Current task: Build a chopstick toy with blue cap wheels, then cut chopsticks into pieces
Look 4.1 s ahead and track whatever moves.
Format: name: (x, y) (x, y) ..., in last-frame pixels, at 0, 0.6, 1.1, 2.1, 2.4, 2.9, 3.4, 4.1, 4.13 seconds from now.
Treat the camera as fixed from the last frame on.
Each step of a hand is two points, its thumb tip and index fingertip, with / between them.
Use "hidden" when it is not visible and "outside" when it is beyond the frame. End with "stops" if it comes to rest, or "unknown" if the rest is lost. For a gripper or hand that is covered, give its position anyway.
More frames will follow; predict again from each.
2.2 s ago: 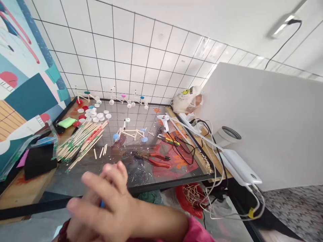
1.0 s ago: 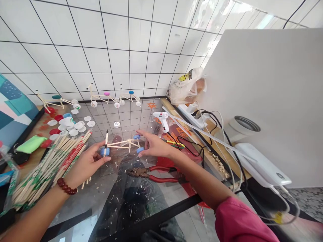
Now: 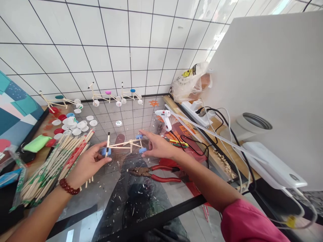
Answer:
right hand: (143, 157)/(139, 130) (143, 158)/(139, 129) (143, 158)/(139, 129) (143, 158)/(139, 132) (143, 159)/(139, 131) (143, 159)/(139, 131) (138, 148)/(137, 133) (132, 148)/(129, 141) (132, 148)/(129, 141)

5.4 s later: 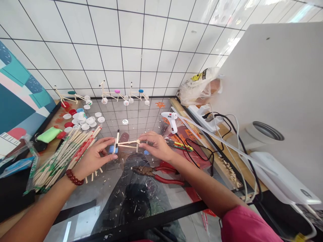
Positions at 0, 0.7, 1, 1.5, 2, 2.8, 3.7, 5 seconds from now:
left hand: (117, 154)/(116, 142) (118, 154)/(116, 142) (118, 155)/(117, 143) (118, 154)/(116, 143) (117, 155)/(115, 143) (111, 155)/(106, 130) (97, 139)/(103, 134) (98, 142)/(102, 137)
right hand: (139, 145)/(136, 142) (138, 145)/(137, 141) (138, 148)/(137, 140) (138, 148)/(137, 140) (150, 158)/(146, 128) (155, 154)/(153, 127) (247, 136)/(263, 130) unknown

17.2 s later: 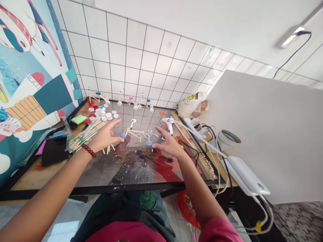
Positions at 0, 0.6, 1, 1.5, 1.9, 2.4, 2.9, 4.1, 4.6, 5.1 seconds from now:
small blue clay ball: hidden hidden hidden hidden hidden hidden hidden (112, 194) (118, 193) (125, 193)
left hand: (124, 138)/(121, 121) (126, 139)/(126, 128) (127, 142)/(128, 130) (125, 142)/(127, 130) (127, 144)/(129, 132) (127, 148)/(128, 136) (127, 149)/(127, 137) (119, 174)/(121, 165) unknown
right hand: (152, 145)/(155, 128) (149, 147)/(149, 127) (149, 148)/(149, 128) (151, 149)/(151, 128) (151, 148)/(150, 128) (151, 149)/(150, 129) (151, 149)/(150, 130) (157, 148)/(153, 146) outside/(75, 191) outside/(131, 159)

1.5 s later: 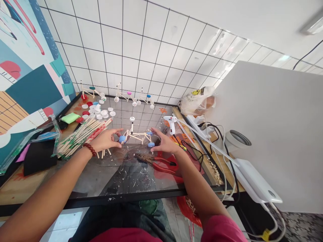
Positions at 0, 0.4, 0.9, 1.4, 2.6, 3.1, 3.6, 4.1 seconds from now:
small blue clay ball: hidden hidden hidden hidden (101, 218) (108, 220) (117, 222) (126, 224)
left hand: (122, 145)/(124, 130) (124, 146)/(126, 133) (124, 150)/(126, 137) (124, 153)/(124, 138) (111, 191)/(114, 178) unknown
right hand: (151, 151)/(150, 128) (150, 151)/(150, 128) (150, 152)/(150, 129) (150, 151)/(150, 130) (157, 157)/(153, 153) outside outside/(121, 189) (141, 219)/(160, 161)

